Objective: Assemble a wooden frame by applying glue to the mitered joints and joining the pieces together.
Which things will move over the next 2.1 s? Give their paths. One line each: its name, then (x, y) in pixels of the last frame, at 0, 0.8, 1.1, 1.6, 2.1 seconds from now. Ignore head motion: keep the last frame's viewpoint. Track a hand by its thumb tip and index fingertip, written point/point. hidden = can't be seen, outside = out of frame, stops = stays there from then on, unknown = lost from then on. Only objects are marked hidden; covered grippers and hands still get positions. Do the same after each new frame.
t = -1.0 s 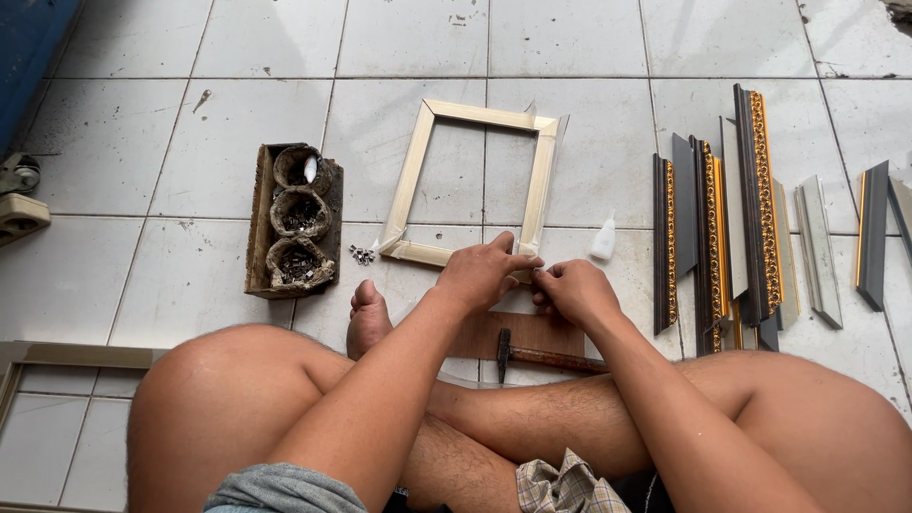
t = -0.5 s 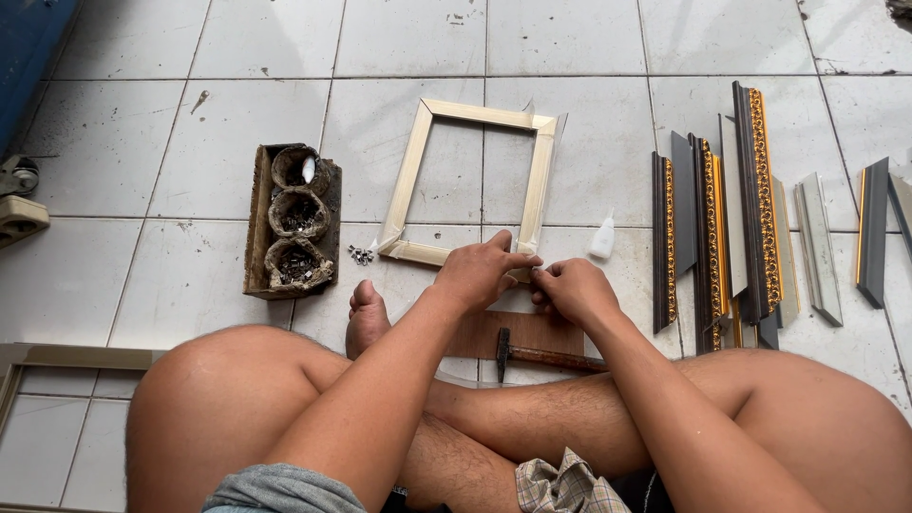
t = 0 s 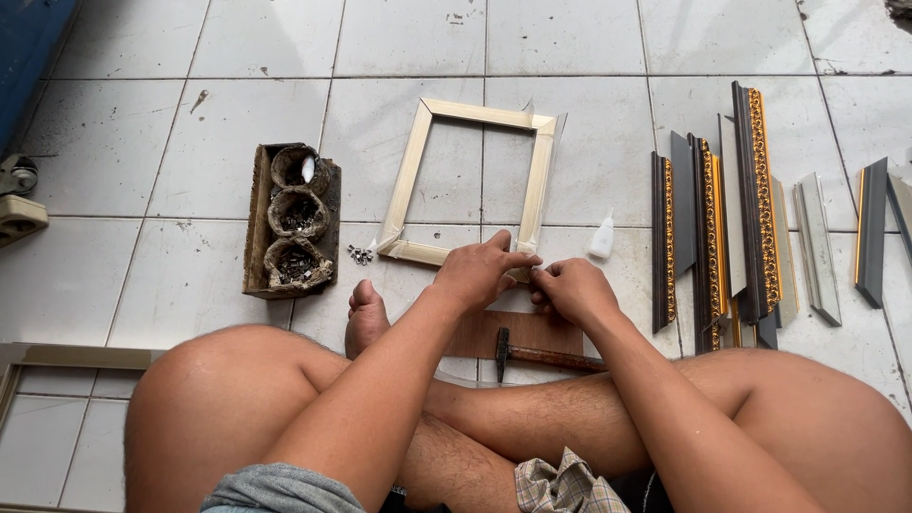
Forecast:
small white glue bottle: (603, 238) (603, 238) (602, 238) (608, 243) (618, 250)
right hand: (534, 275)/(536, 290) (531, 276)/(535, 290) (609, 242)/(615, 241) (604, 237)/(625, 242) (601, 242)/(620, 246)

